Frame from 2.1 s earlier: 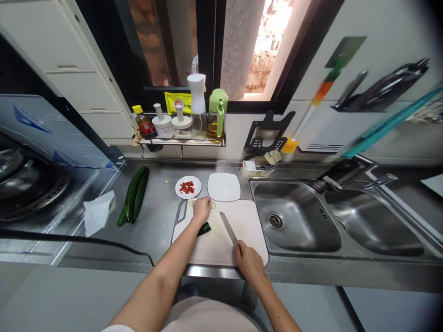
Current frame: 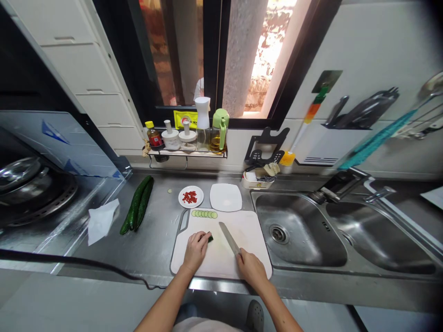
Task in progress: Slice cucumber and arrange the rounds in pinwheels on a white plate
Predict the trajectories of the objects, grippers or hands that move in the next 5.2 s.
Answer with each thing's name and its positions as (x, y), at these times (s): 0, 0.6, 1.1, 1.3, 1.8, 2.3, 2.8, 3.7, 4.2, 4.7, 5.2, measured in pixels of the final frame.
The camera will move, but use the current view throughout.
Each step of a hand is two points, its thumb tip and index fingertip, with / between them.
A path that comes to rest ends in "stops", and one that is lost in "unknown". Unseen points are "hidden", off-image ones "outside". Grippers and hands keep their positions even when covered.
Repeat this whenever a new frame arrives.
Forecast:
kitchen knife: (234, 246) (232, 246) (221, 244) (219, 244) (218, 244) (219, 248) (222, 253) (222, 256) (218, 249) (221, 255) (218, 250)
right hand: (239, 254)/(239, 257) (235, 253)/(235, 256) (226, 251)/(225, 254) (223, 252)/(223, 253) (222, 251)/(222, 253) (223, 256)/(223, 258) (226, 263)/(226, 264) (228, 266)/(227, 267) (223, 257)/(221, 257) (227, 265)/(225, 266) (223, 258)/(221, 258)

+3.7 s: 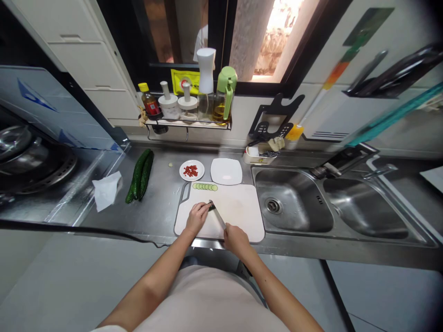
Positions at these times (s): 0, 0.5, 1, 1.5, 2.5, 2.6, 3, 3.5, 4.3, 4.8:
kitchen knife: (222, 222) (219, 217) (221, 222) (219, 218) (219, 219) (218, 217) (215, 212) (219, 219) (215, 212) (218, 217)
right hand: (227, 230)/(226, 231) (223, 223)/(221, 223) (226, 229)/(224, 230) (222, 224)/(220, 224) (223, 226)/(222, 226) (222, 223)/(220, 223) (219, 218)/(217, 218) (223, 226)/(222, 227) (220, 218)/(218, 218) (223, 222)/(221, 223)

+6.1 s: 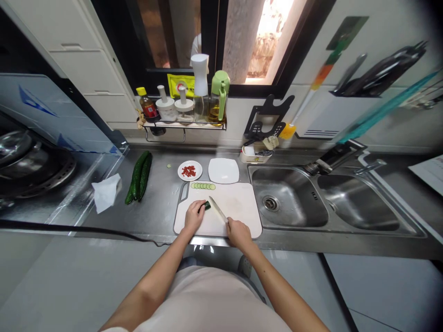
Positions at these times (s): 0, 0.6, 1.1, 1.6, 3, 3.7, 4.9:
kitchen knife: (224, 217) (226, 213) (229, 215) (233, 217) (237, 214) stops
short cucumber end piece: (206, 206) (207, 204) (207, 204) (207, 204) (207, 204) (207, 204) (175, 192)
thin cucumber round: (213, 203) (214, 201) (213, 202) (214, 199) (215, 187) stops
left hand: (203, 206)/(207, 201) (199, 199)/(201, 194) (213, 203)/(213, 198) (213, 200)/(213, 200) (213, 185)/(214, 186) (208, 201)/(208, 196) (178, 194)/(173, 190)
right hand: (228, 223)/(228, 224) (231, 220)/(231, 218) (232, 222)/(233, 211) (237, 226)/(238, 216) (241, 220)/(242, 218) (242, 218)/(241, 217) (238, 216)/(239, 219)

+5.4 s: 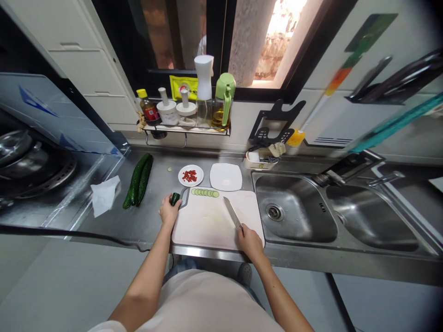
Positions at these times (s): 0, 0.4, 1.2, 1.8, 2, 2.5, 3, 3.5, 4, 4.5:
kitchen knife: (237, 222) (237, 221) (238, 220) (236, 219) (235, 219) (233, 224) (227, 227) stops
thin cucumber round: (216, 194) (216, 194) (216, 194) (216, 194) (214, 197) (209, 210) stops
left hand: (179, 200)/(172, 194) (195, 198)/(192, 191) (215, 195)/(214, 192) (214, 195)/(216, 193) (214, 197)/(214, 196) (207, 209)/(209, 206) (204, 207)/(205, 204) stops
right hand: (239, 228)/(240, 230) (240, 228)/(240, 231) (241, 229)/(241, 231) (239, 227)/(239, 229) (239, 227)/(240, 229) (237, 230)/(238, 231) (232, 233)/(233, 235) stops

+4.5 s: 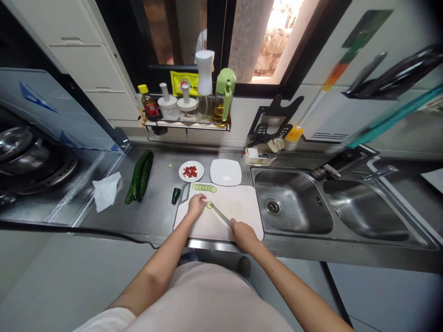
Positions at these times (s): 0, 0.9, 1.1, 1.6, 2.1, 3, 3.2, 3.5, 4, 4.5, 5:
kitchen knife: (226, 219) (224, 218) (227, 220) (225, 218) (225, 217) (226, 218) (229, 221) (238, 215) (238, 211) stops
thin cucumber round: (210, 205) (210, 205) (210, 205) (210, 205) (210, 205) (210, 205) (210, 205) (210, 204) (211, 205) (197, 193) (196, 192)
left hand: (205, 202)/(206, 199) (205, 202)/(205, 199) (205, 202)/(205, 199) (205, 202)/(205, 199) (205, 202)/(205, 198) (205, 201)/(206, 198) (206, 200)/(207, 198) (210, 202)/(209, 200) (210, 204)/(210, 202) (195, 192)/(195, 191) (192, 191)/(193, 191)
right hand: (235, 228)/(233, 227) (234, 226)/(230, 223) (235, 227)/(233, 225) (234, 225)/(230, 224) (234, 224)/(230, 222) (236, 226)/(231, 223) (237, 227)/(235, 227) (240, 221)/(241, 222) stops

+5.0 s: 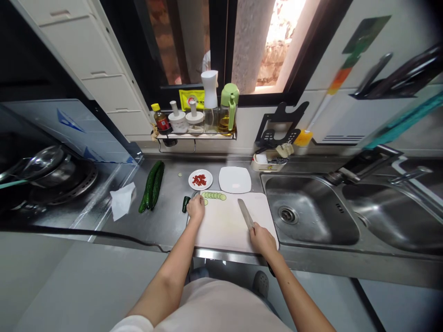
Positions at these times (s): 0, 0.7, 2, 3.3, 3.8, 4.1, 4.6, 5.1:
kitchen knife: (248, 219) (248, 220) (248, 221) (242, 232) (242, 234) (240, 233) stops
thin cucumber round: (223, 197) (223, 197) (223, 217) stops
left hand: (201, 200)/(202, 199) (220, 198)/(220, 195) (217, 215)/(220, 213) (217, 215)/(216, 213) stops
right hand: (252, 228)/(253, 229) (252, 229)/(252, 230) (251, 229)/(252, 230) (251, 239)/(251, 240) (253, 243)/(250, 241) (256, 247)/(248, 241) (250, 242)/(245, 239) (250, 242)/(244, 237)

